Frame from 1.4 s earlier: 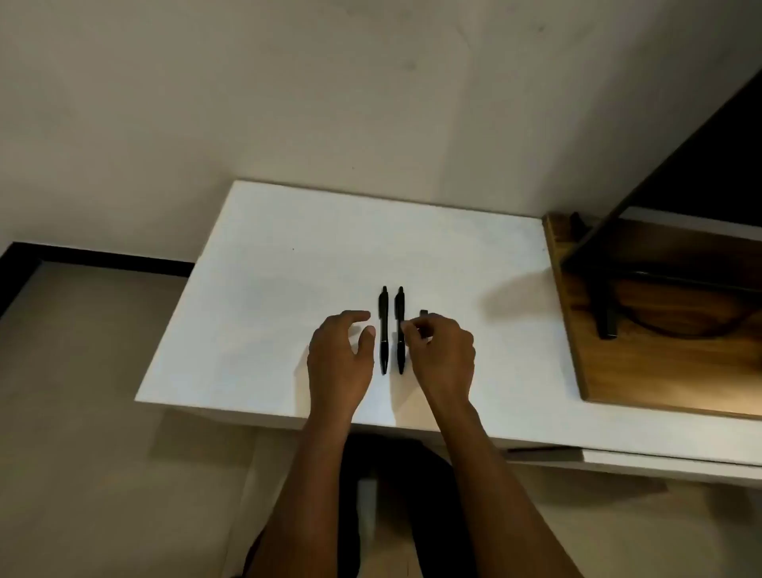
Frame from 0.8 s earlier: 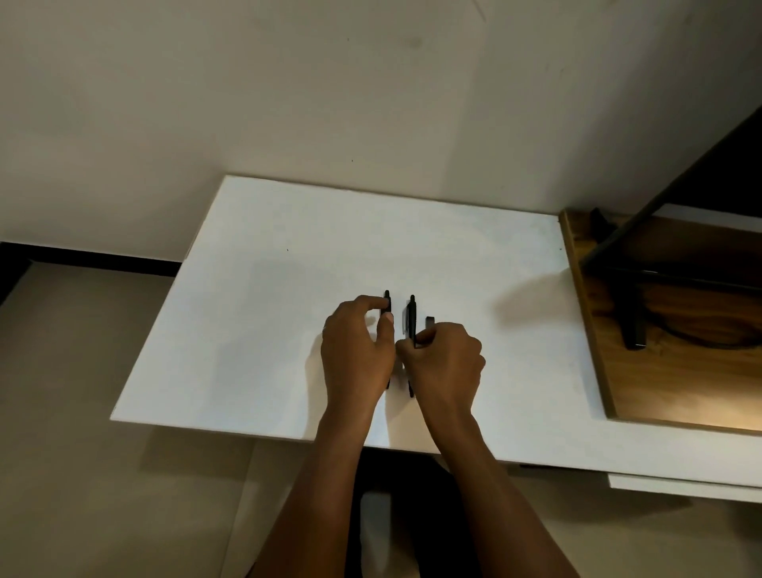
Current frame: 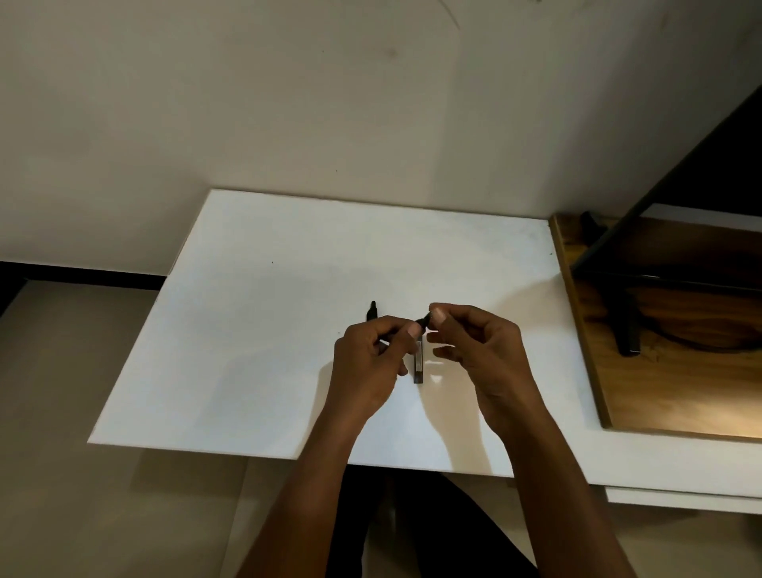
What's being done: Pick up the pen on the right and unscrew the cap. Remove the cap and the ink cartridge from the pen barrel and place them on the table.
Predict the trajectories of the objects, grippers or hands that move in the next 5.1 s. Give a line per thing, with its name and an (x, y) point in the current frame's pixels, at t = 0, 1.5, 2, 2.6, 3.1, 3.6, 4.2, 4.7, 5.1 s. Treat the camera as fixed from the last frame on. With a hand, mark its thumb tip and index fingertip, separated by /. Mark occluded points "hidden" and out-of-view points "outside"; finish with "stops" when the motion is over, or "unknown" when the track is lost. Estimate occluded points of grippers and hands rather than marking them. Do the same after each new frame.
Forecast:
black mechanical pencil: (391, 337) (387, 340) (386, 344) (383, 342) (384, 343) (385, 346) (397, 352) (374, 336) (375, 337)
small black pencil cap: (429, 318) hidden (455, 354) (456, 336) stops
tiny white eraser: hidden (424, 319) (424, 323) (421, 322) (422, 323) (423, 326) (440, 342) (468, 340) (463, 342)
left hand: (412, 323)/(421, 330) (410, 324)/(421, 329) (408, 328)/(419, 337) (405, 329)/(412, 339) (406, 329)/(413, 339) (407, 333)/(415, 340) (422, 341)/(434, 347) (389, 319)/(404, 324) (399, 324)/(406, 322)
right hand: (438, 314)/(431, 311) (459, 341)/(463, 343) (451, 368)/(467, 342) (458, 341)/(461, 338) (456, 334)/(452, 332) (466, 319)/(470, 310) (446, 342)/(439, 345) (474, 341)/(472, 337) (468, 348)/(466, 340)

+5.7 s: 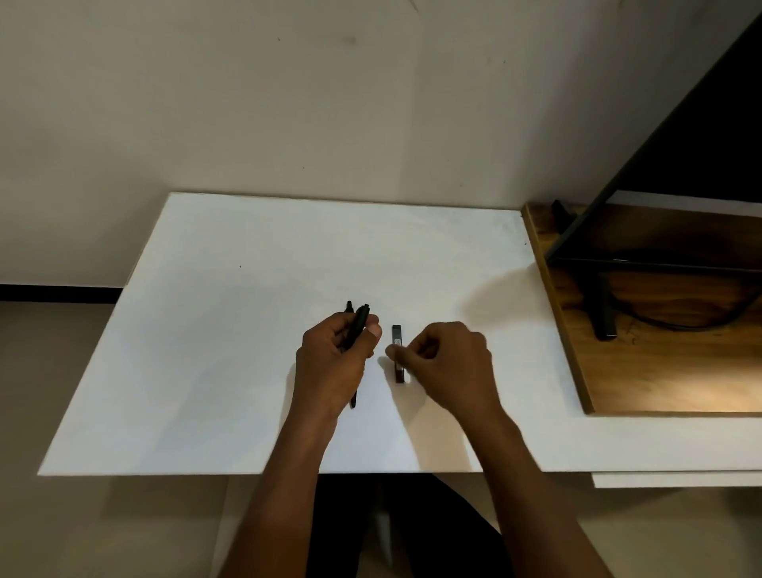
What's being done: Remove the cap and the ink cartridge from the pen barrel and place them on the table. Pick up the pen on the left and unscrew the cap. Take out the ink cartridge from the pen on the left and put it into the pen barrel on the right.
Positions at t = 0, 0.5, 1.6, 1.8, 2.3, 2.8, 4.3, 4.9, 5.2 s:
black mechanical pencil: (349, 341) (346, 343) (361, 347) (361, 350) (332, 337) (336, 344) (337, 339) (332, 343) (342, 345)
clear pencil lead case: (398, 354) (393, 354) (394, 337) (393, 346) (365, 339) (377, 338) (370, 338) (379, 339) (382, 343)
square black case lid: hidden hidden (406, 334) (417, 332) (385, 359) (392, 355) stops
left hand: (375, 320)/(374, 318) (372, 322)/(372, 331) (402, 336)/(404, 347) (404, 341)/(407, 350) (366, 320)/(376, 328) (380, 332)/(380, 333) (378, 330)/(370, 327) stops
right hand: (388, 347)/(409, 361) (394, 361)/(399, 368) (409, 318)/(405, 323) (423, 321)/(416, 326) (387, 356)/(381, 355) (407, 316)/(401, 320) (394, 348)/(380, 345) (400, 338)/(395, 328) (400, 341)/(391, 337)

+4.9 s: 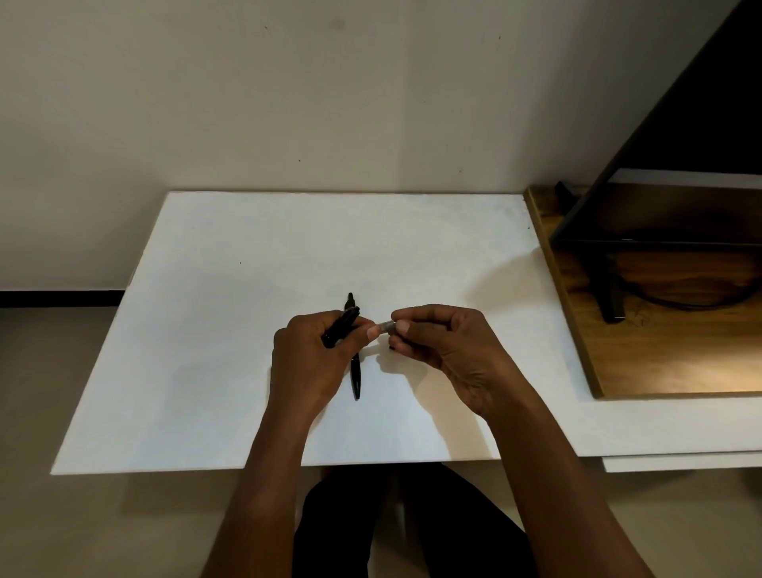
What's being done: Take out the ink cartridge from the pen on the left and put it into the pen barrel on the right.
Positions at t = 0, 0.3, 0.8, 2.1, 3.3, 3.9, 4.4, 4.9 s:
black mechanical pencil: (332, 336) (342, 338) (328, 328) (322, 333) (348, 340) (357, 331) (363, 341) (365, 340)
clear pencil lead case: (379, 330) (382, 335) (372, 322) (368, 316) (411, 371) (410, 364) stops
thin pencil lead: hidden hidden hidden (403, 295) hidden (419, 311) (411, 303) (401, 311)
left hand: (375, 323)/(371, 329) (379, 326)/(373, 324) (375, 313)/(370, 318) (352, 311)/(357, 318) (385, 320)/(385, 325) (375, 310)/(396, 324) (384, 319)/(406, 324) (390, 318)/(407, 318)
right hand: (402, 329)/(396, 319) (401, 332)/(392, 329) (394, 339)/(384, 328) (440, 288)/(429, 288) (429, 357)/(426, 358) (441, 294)/(446, 289) (435, 285)/(438, 281) (406, 300)/(411, 297)

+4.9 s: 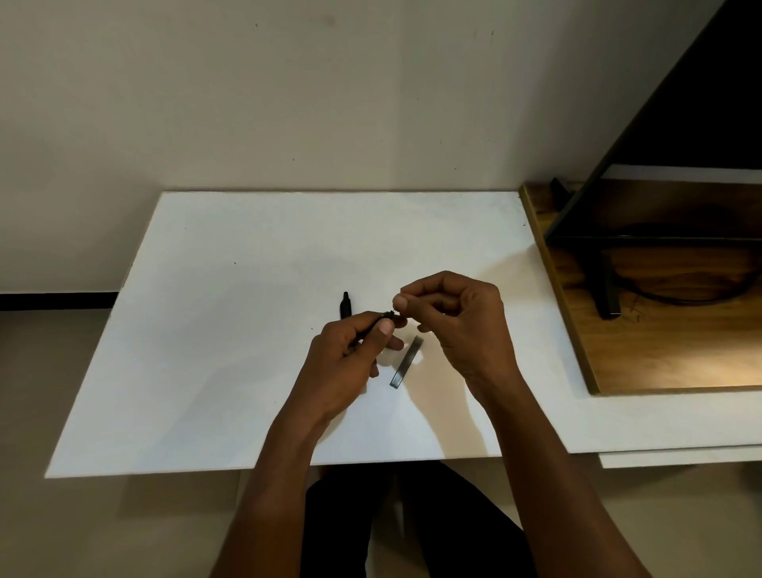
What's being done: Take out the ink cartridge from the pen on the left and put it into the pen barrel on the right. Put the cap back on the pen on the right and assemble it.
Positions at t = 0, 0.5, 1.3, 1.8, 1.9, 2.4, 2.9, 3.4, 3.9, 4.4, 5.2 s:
black mechanical pencil: (361, 338) (353, 324) (358, 330) (358, 332) (358, 332) (362, 334) (359, 335) (360, 329) (368, 327) (371, 328) (382, 322)
small black pencil cap: (429, 319) (429, 319) (429, 319) (429, 319) (429, 319) (429, 319) (429, 319) (429, 319) (420, 301) (397, 304) (392, 303)
tiny white eraser: hidden (447, 325) (440, 300) (395, 308) (395, 309) (398, 315) (392, 312) (386, 299) (389, 303) hidden hidden
left hand: (385, 317)/(402, 317) (376, 304)/(398, 295) (379, 310)/(384, 307) (382, 316)/(384, 313) (382, 316)/(383, 312) (387, 321)/(386, 319) (384, 321)/(383, 321) (379, 306)/(388, 291) (385, 312)/(383, 301) (387, 314)/(383, 317) (399, 311)/(389, 309)
right hand: (401, 298)/(406, 295) (478, 304)/(476, 295) (443, 300)/(445, 299) (403, 305)/(403, 304) (402, 307)/(401, 306) (406, 314)/(405, 315) (401, 314)/(397, 313) (445, 313)/(443, 307) (426, 305)/(421, 300) (405, 303)/(399, 292) (399, 301)/(389, 294)

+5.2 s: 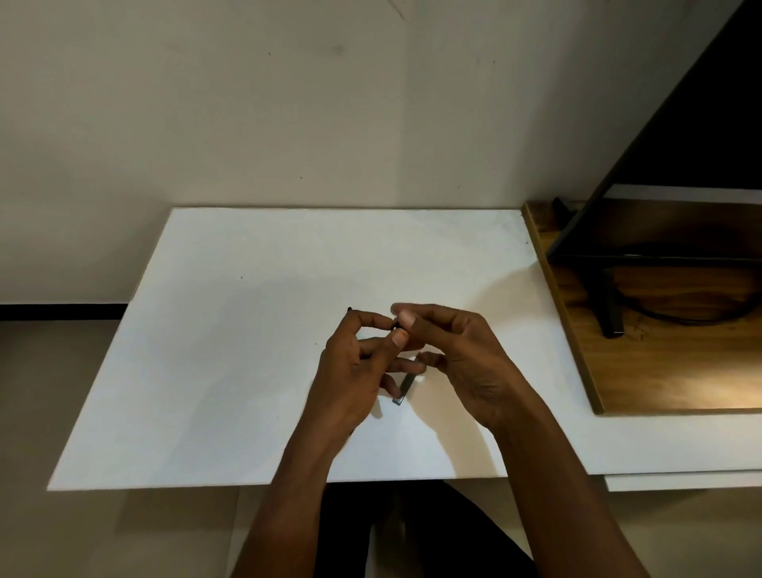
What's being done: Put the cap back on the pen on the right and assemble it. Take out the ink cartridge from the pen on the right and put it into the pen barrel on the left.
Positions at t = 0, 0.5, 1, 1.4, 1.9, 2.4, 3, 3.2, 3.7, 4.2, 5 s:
black mechanical pencil: (388, 338) (478, 328) (495, 341) (492, 342) (493, 342) (479, 325) (437, 340) (409, 327) (367, 341) (352, 349) (368, 327)
black mechanical pencil: (356, 324) (356, 324) (356, 324) (356, 324) (356, 324) (356, 324) (356, 324) (344, 355) (295, 340) (260, 339) (348, 339)
small black pencil cap: (398, 319) (523, 288) (549, 310) (545, 310) (543, 310) (528, 299) (428, 287) (409, 275) (360, 309) (360, 308) (372, 309)
small black pencil cap: (350, 309) (350, 309) (350, 309) (350, 309) (350, 309) (350, 309) (350, 309) (350, 308) (317, 286) (318, 284) (405, 284)
left hand: (405, 328)/(395, 325) (400, 351)/(417, 359) (425, 373)/(436, 364) (425, 368)/(435, 366) (421, 369)/(433, 366) (395, 339)/(404, 342) (365, 350)/(345, 354) (363, 354)/(350, 363) (337, 336)/(337, 347) (326, 338)/(329, 333) (384, 339)/(386, 337)
right hand: (405, 318)/(395, 310) (536, 278)/(496, 298) (535, 293)/(528, 328) (529, 294)/(526, 330) (525, 293)/(526, 328) (529, 288)/(502, 296) (436, 307)/(414, 308) (403, 318)/(412, 299) (373, 332)/(378, 334) (361, 339)/(368, 340) (401, 295)/(391, 297)

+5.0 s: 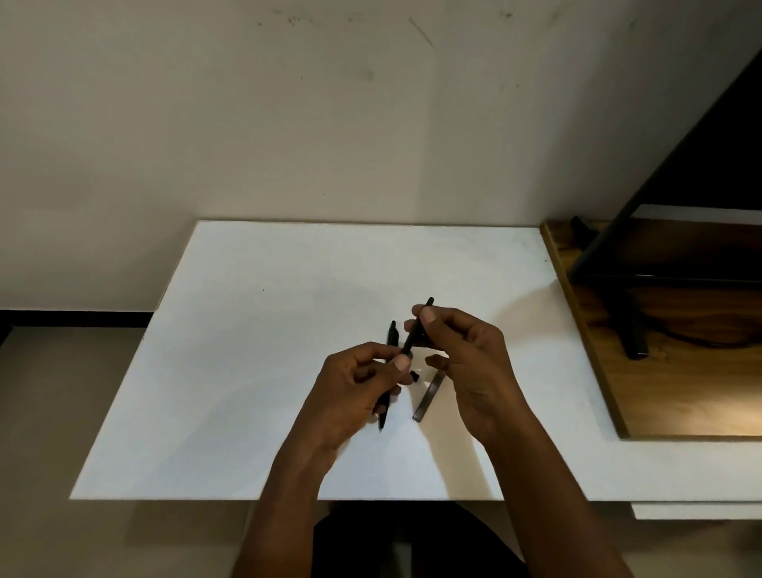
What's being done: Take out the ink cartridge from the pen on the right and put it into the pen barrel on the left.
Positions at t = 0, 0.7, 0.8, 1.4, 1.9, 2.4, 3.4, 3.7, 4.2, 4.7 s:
black mechanical pencil: (402, 360) (388, 365) (388, 367) (384, 372) (381, 374) stops
small black pencil cap: (430, 301) (425, 339) (425, 343) (469, 333) (455, 341) stops
tiny white eraser: hidden hidden hidden (422, 343) (417, 341) (413, 342) (421, 349) (489, 325) (462, 344) (466, 345)
right hand: (424, 312)/(414, 314) (428, 335)/(424, 332) (428, 337)/(423, 338) (481, 329)/(474, 330) (472, 347)/(460, 340) (459, 347)/(454, 338) (426, 342)/(421, 348) (500, 330)/(493, 324) (471, 352)/(463, 349) (479, 343)/(478, 329)

